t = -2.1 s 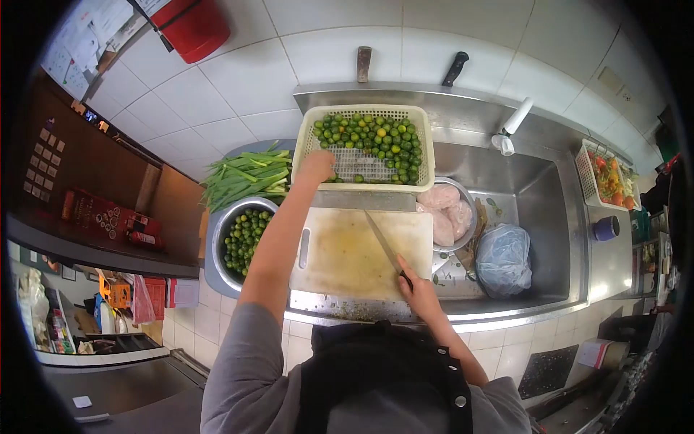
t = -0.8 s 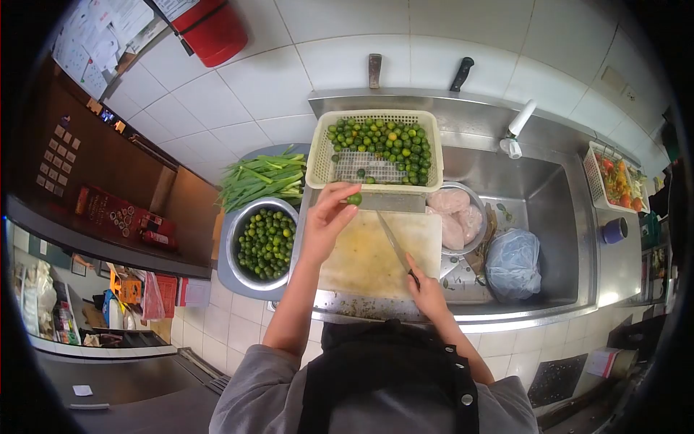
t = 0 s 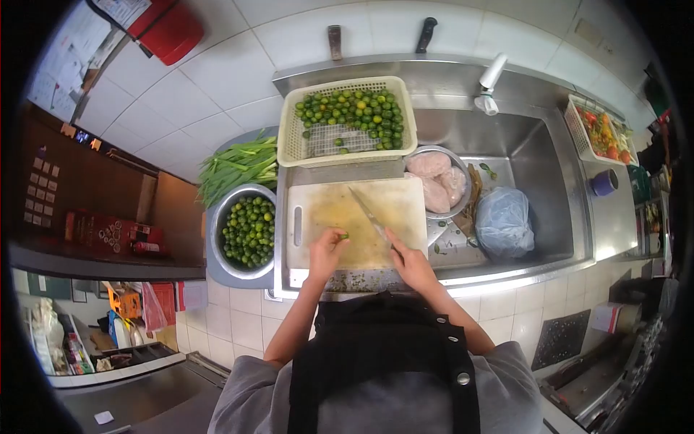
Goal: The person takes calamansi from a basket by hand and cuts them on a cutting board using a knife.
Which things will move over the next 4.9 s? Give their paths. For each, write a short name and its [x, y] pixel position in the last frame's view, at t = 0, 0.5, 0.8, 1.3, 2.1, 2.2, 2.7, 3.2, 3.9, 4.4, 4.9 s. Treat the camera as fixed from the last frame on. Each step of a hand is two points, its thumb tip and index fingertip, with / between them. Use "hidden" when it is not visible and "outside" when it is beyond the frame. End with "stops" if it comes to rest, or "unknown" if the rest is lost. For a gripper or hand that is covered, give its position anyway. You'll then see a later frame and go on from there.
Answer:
black-handled kitchen knife: [375, 222] [365, 239] [365, 243] [352, 233] [376, 226] stops
small green calamansi: [338, 142] [338, 142] [338, 142] [338, 142] [333, 174] [332, 179] [329, 202] [344, 237] [352, 240] [340, 229] [348, 236]
left hand: [346, 238]/[342, 231] [349, 238]/[347, 227] [348, 237]/[346, 227] [345, 239]/[344, 230] [342, 139]/[341, 134] [343, 141]/[342, 134] [333, 203]/[326, 196] [347, 241]/[338, 236] [355, 244]/[345, 239] [343, 232]/[338, 223] [350, 241]/[340, 237]
right hand: [392, 251]/[389, 225] [387, 269]/[380, 244] [391, 273]/[382, 248] [374, 257]/[365, 233] [395, 251]/[389, 226] stops

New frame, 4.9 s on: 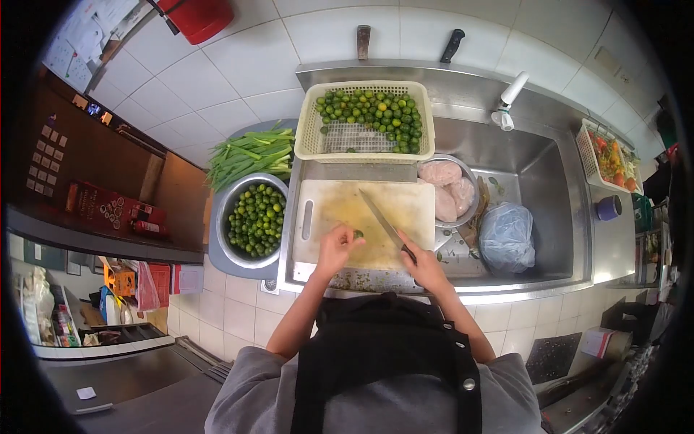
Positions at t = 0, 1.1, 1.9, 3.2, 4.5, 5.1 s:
black-handled kitchen knife: [386, 224] [375, 212] [375, 226] [356, 226] [393, 254] [387, 242]
small green calamansi: [358, 234] [372, 249] [362, 235] [361, 235] [321, 280] [321, 280]
left hand: [359, 239]/[350, 235] [372, 251]/[375, 239] [363, 239]/[359, 229] [364, 237]/[357, 230] [375, 136]/[376, 132] [393, 137]/[388, 127]
right hand: [403, 252]/[402, 227] [380, 242]/[379, 250] [391, 254]/[393, 237] [379, 254]/[371, 230] [421, 276]/[413, 260] [411, 267]/[407, 251]

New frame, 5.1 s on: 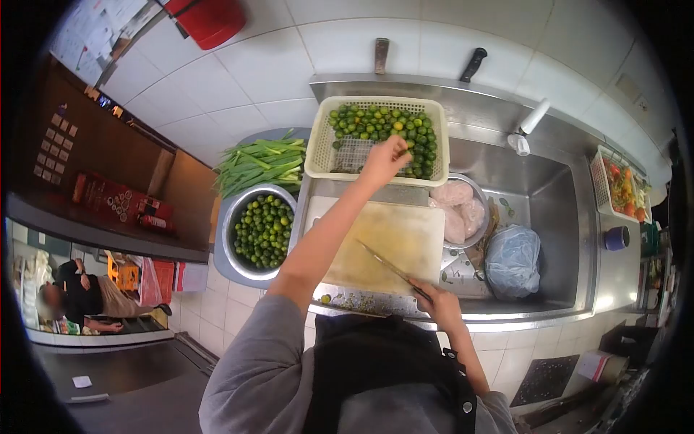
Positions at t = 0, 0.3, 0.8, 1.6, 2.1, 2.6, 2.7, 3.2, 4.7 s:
black-handled kitchen knife: [393, 268] [396, 270] [392, 265] [382, 270] [380, 268] [377, 270] [377, 269] [377, 266] [370, 270]
small green calamansi: [402, 152] [361, 235] [351, 288] [362, 268] [363, 265] [365, 264] [365, 263] [366, 262] [356, 256]
left hand: [407, 161]/[402, 149] [362, 238]/[360, 226] [353, 293]/[344, 287] [364, 271]/[364, 261] [365, 267]/[360, 260] [367, 266]/[362, 257] [367, 265]/[363, 257] [367, 266]/[363, 257] [356, 259]/[352, 252]
right hand: [415, 294]/[412, 278] [414, 289]/[412, 274] [414, 290]/[413, 274] [398, 299]/[398, 281] [399, 298]/[399, 277] [395, 299]/[395, 277] [395, 299]/[395, 277] [394, 293]/[395, 270] [391, 301]/[387, 275]

